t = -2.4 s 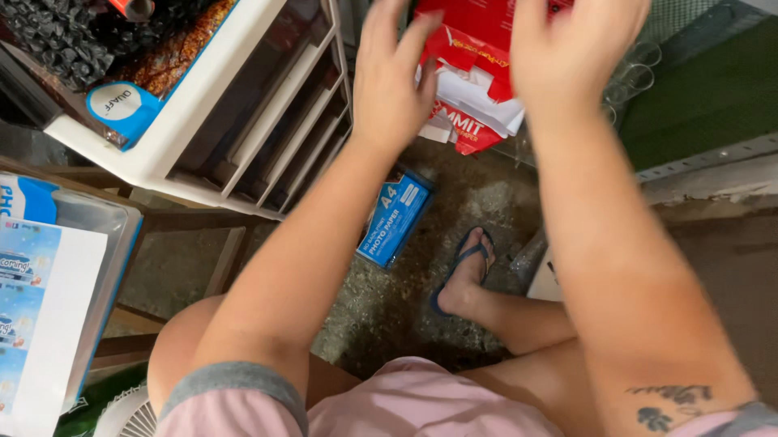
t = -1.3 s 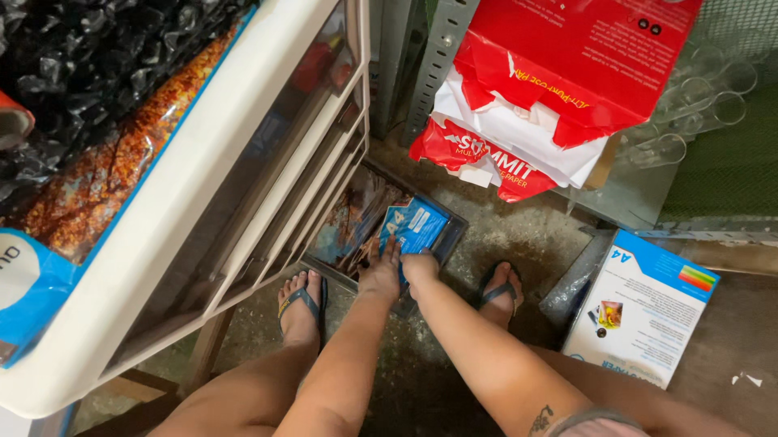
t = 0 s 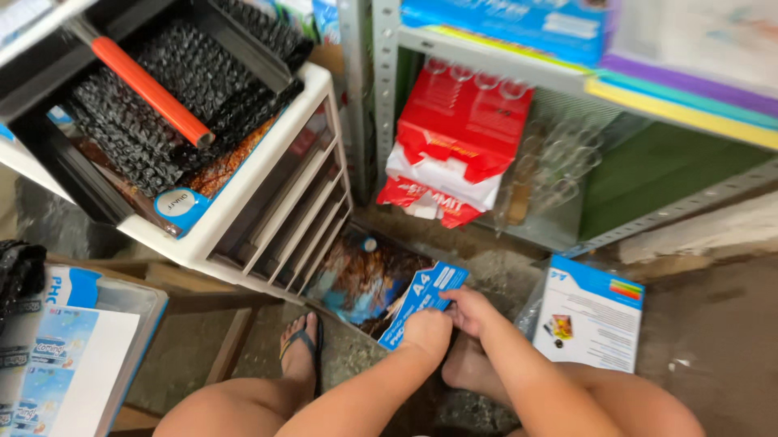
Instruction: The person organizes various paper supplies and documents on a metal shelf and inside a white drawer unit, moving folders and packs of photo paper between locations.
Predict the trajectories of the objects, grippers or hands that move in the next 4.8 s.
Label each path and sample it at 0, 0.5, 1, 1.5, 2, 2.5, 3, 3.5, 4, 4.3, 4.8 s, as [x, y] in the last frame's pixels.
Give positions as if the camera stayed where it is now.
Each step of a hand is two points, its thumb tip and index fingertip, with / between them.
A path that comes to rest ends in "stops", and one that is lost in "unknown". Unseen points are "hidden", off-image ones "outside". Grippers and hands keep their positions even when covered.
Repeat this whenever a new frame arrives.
blue A4 photo paper pack: [382, 289] [427, 321] outside outside outside outside outside outside stops
blue A4 photo paper pack: hidden [381, 285] [381, 285] [381, 285] [381, 285] [381, 285] [381, 285] [381, 285] [381, 285] [381, 285] [363, 274]
left hand: [443, 323]/[444, 331] [463, 377]/[461, 378] [603, 395]/[582, 385] [481, 4]/outside [457, 18]/[460, 18] [446, 31]/[449, 37] [444, 36]/[445, 42] [444, 52]/[447, 40] [401, 159]/[400, 125] [383, 260]/[375, 252] [373, 305]/[379, 289]
right hand: [432, 297]/[436, 285] [490, 344]/[496, 321] [680, 347]/[743, 264] outside [539, 1]/[550, 14] [560, 24]/[524, 42] [528, 35]/[524, 52] [513, 84]/[497, 48] unknown

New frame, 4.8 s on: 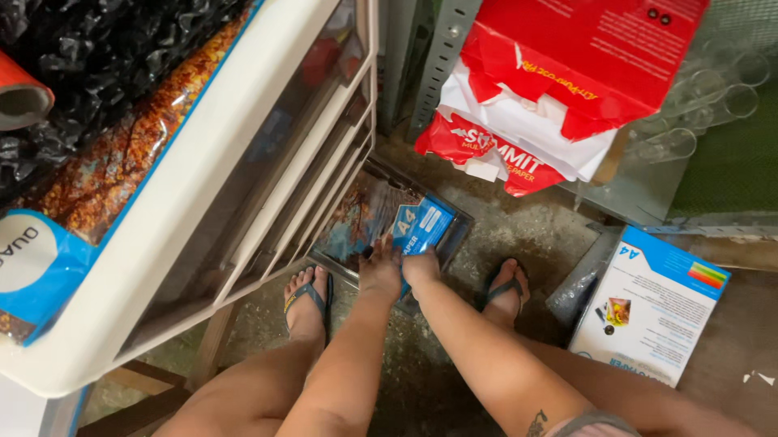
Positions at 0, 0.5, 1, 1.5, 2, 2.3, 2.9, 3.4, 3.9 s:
blue A4 photo paper pack: [384, 226] [384, 223] [388, 222] [407, 253] [492, 362] outside hidden hidden hidden
left hand: [395, 267]/[404, 246] [389, 269]/[387, 241] [422, 270]/[410, 248] [469, 291]/[467, 294] [507, 372]/[513, 355] outside unknown
right hand: [397, 261]/[414, 254] [407, 245]/[427, 247] [421, 240]/[430, 237] [458, 270]/[464, 254] [517, 337]/[527, 332] outside unknown

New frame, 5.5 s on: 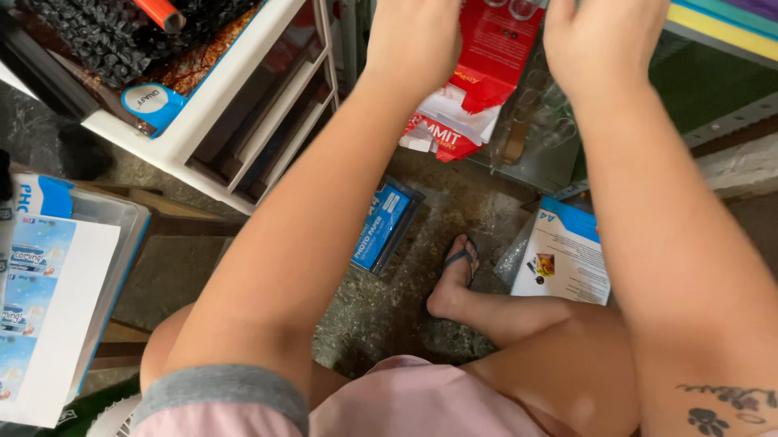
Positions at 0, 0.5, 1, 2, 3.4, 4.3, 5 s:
blue A4 photo paper pack: [381, 225] [381, 225] [353, 206] [353, 203] [432, 249] outside outside
left hand: [428, 58]/outside [372, 240]/[369, 224] [366, 252]/[369, 231] [384, 257]/[374, 231] [443, 336]/[449, 326] outside outside

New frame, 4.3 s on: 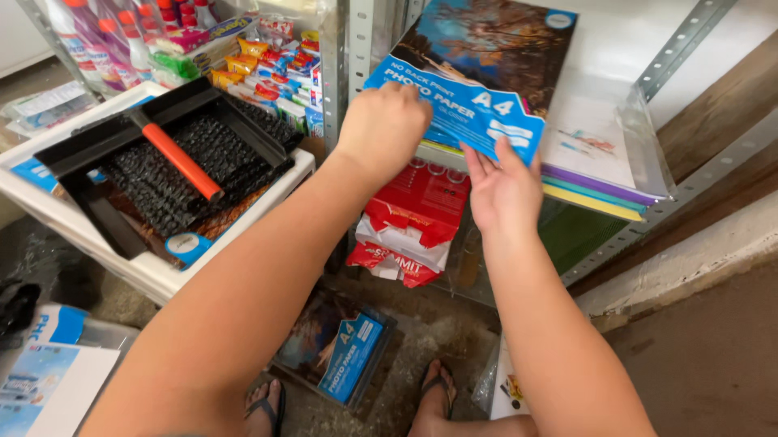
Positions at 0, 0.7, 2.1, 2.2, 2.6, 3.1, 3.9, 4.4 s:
blue A4 photo paper pack: [477, 75] [448, 92] [435, 126] stops
blue A4 photo paper pack: [331, 345] [331, 345] [331, 345] [331, 345] [331, 345] [328, 308] [329, 306] [329, 297]
left hand: [409, 122]/[414, 129] [402, 133]/[406, 136] [400, 155]/[409, 127] [392, 173]/[406, 136] [345, 317]/[342, 291] [351, 381]/[361, 361] [343, 367]/[347, 343] [354, 352]/[351, 344]
right hand: [504, 143]/[522, 134] [470, 148]/[482, 129] [461, 162]/[459, 142] [459, 167]/[462, 145] [423, 243]/[424, 234] [355, 362]/[365, 352] [349, 350]/[365, 356] [354, 337]/[369, 340]

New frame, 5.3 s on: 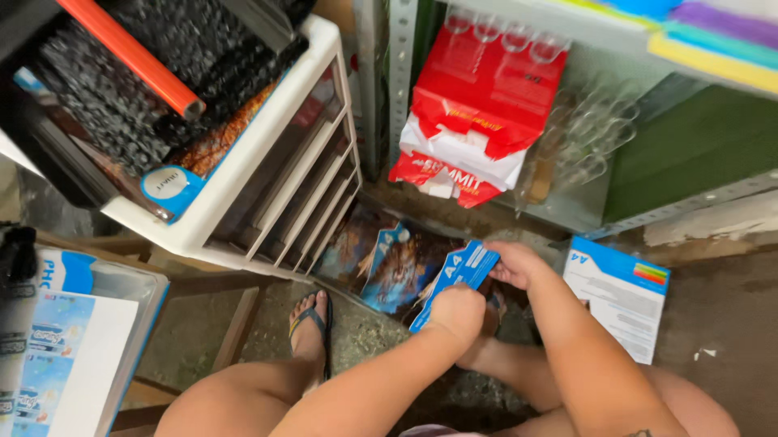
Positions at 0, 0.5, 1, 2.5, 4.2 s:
blue A4 photo paper pack: [425, 277] [519, 312] hidden outside hidden
left hand: [476, 305]/[473, 306] [484, 355]/[488, 357] unknown
right hand: [475, 244]/[477, 249] [556, 278]/[545, 277] outside outside unknown

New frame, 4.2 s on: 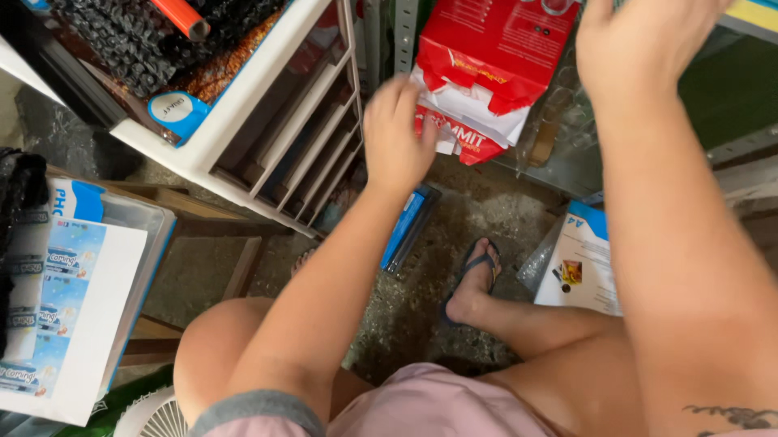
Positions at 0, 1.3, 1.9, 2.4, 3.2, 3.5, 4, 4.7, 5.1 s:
blue A4 photo paper pack: [399, 228] [372, 205] [370, 201] [386, 220] [474, 257] [650, 228] hidden outside outside
left hand: [428, 123]/[425, 93] [386, 251]/[375, 224] [400, 235]/[388, 220] [438, 253]/[438, 253] [546, 371]/[535, 337] [663, 430]/[639, 420] [650, 132]/[668, 99] outside outside

